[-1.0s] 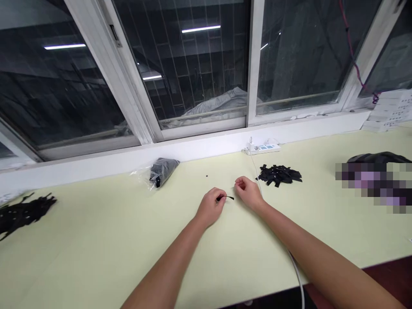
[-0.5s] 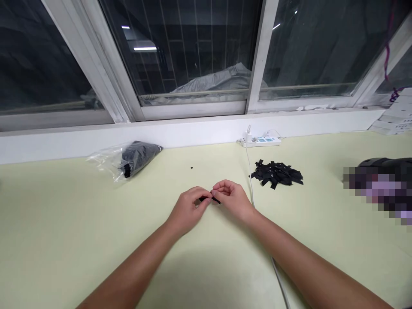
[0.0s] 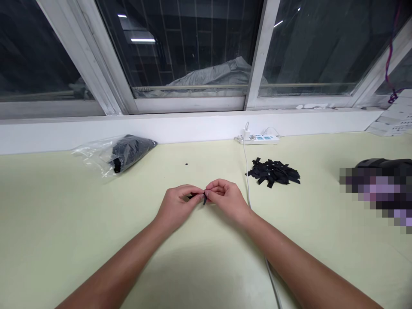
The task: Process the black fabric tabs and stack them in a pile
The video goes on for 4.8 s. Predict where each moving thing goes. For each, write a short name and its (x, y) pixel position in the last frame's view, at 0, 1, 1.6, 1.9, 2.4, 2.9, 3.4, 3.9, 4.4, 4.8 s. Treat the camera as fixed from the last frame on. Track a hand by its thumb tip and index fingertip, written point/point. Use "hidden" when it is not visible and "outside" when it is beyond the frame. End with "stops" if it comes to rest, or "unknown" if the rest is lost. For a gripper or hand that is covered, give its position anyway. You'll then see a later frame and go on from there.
black fabric tab: (203, 197) (204, 195) (205, 191) (206, 191) (274, 166) hidden hidden hidden hidden hidden
left hand: (202, 195)/(205, 195) (202, 196)/(201, 199) (202, 193)/(202, 194) (203, 193)/(202, 190) (192, 188)/(193, 188) (188, 185)/(189, 185) (133, 172)/(129, 168) (133, 175)/(134, 167) (119, 164)/(119, 158) (144, 163)/(132, 152)
right hand: (205, 193)/(207, 191) (204, 198)/(205, 192) (206, 193)/(201, 191) (212, 186)/(209, 185) (276, 167)/(274, 164) (276, 165)/(285, 158) (293, 162)/(298, 158) (276, 161)/(279, 155) stops

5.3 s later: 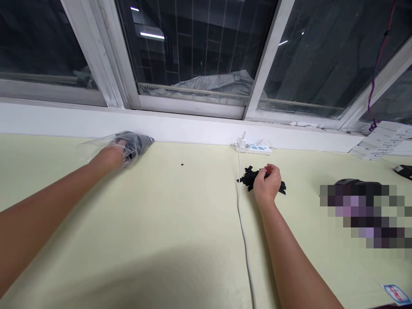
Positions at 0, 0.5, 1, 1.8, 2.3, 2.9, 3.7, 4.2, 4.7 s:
bunch of black fabric tabs: (129, 150) (143, 183) (194, 206) (175, 214) (128, 201) (134, 199) stops
left hand: (125, 154)/(125, 146) (133, 186)/(144, 175) (187, 218)/(199, 194) (133, 176)/(123, 163) (113, 205)/(112, 188) (165, 193)/(170, 188) (203, 201)/(204, 200) (205, 208)/(205, 192) (203, 206)/(206, 201)
right hand: (264, 169)/(266, 165) (264, 170)/(265, 165) (264, 171)/(265, 168) (161, 236)/(176, 191) (139, 184)/(151, 166) (220, 192)/(227, 203) (206, 194)/(206, 192) (203, 201)/(207, 200) (205, 198)/(207, 196)

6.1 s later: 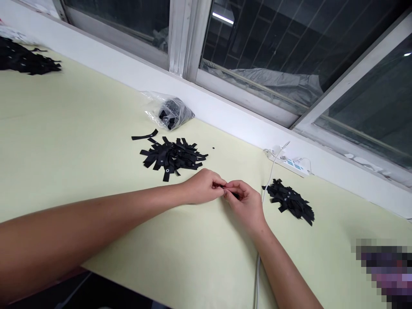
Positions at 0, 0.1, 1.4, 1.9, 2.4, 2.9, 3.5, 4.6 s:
black fabric tab: (227, 190) (227, 190) (239, 180) (232, 183) (228, 187) (231, 190) (230, 192) (231, 194)
left hand: (220, 191)/(226, 197) (220, 191)/(226, 197) (224, 191)/(226, 188) (224, 182)/(232, 173) (226, 192)/(232, 189) (224, 193)/(230, 193) (222, 191)/(230, 192) (221, 192)/(230, 198)
right hand: (224, 192)/(225, 188) (224, 192)/(224, 188) (240, 181)/(240, 181) (233, 184)/(233, 182) (231, 188)/(231, 188) (237, 188)/(233, 188) (232, 193)/(233, 192) (238, 197)/(232, 196)

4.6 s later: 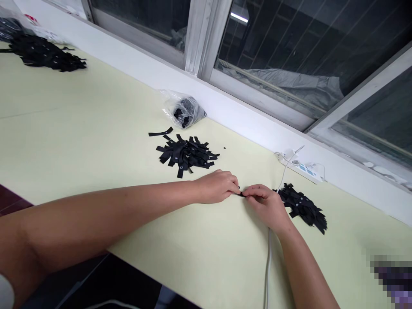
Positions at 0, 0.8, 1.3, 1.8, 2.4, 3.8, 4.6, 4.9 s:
left hand: (232, 191)/(241, 197) (231, 190)/(240, 195) (232, 191)/(237, 195) (233, 191)/(235, 196) (232, 190)/(237, 195) (236, 192)/(238, 194) (238, 192)/(241, 190) (240, 193)/(244, 188)
right hand: (249, 197)/(243, 196) (249, 195)/(242, 194) (249, 197)/(240, 195) (245, 197)/(240, 194) (245, 194)/(238, 193) (242, 196)/(238, 196) (246, 192)/(242, 194) (244, 190)/(242, 194)

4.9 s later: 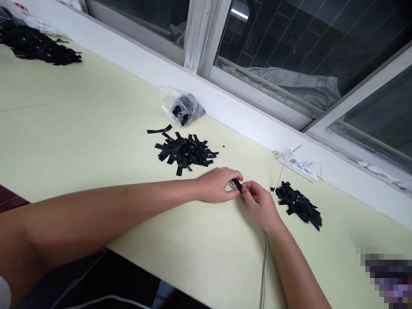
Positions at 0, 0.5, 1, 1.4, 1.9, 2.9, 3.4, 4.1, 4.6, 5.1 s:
black fabric tab: (239, 185) (239, 189) (238, 186) (236, 185) (234, 163) hidden hidden hidden (236, 209) (230, 192)
left hand: (238, 191)/(243, 186) (238, 188)/(242, 188) (241, 190)/(238, 186) (235, 184)/(235, 184) (230, 165)/(231, 166) unknown
right hand: (242, 188)/(240, 192) (240, 186)/(237, 190) (240, 188)/(237, 186) (242, 188)/(239, 188) (238, 185)/(233, 186) unknown

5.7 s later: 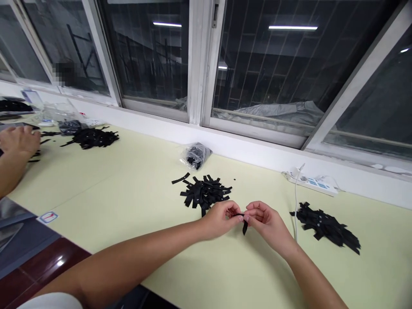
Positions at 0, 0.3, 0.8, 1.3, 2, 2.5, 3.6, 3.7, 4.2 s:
black fabric tab: (245, 221) (244, 225) (245, 225) (249, 215) (254, 210) hidden hidden hidden hidden
left hand: (245, 219)/(240, 217) (241, 222)/(240, 219) (243, 223)/(241, 221) (249, 217)/(247, 215) (234, 195)/(234, 197) (221, 187)/(224, 187) (227, 194)/(228, 198) (228, 191)/(229, 195) (249, 205)/(254, 205)
right hand: (245, 214)/(247, 211) (244, 218)/(246, 213) (244, 220)/(245, 215) (247, 216)/(248, 212) (262, 211)/(261, 209) (333, 216)/(344, 213) (271, 205)/(269, 203) (270, 205)/(268, 203) (250, 212)/(245, 207)

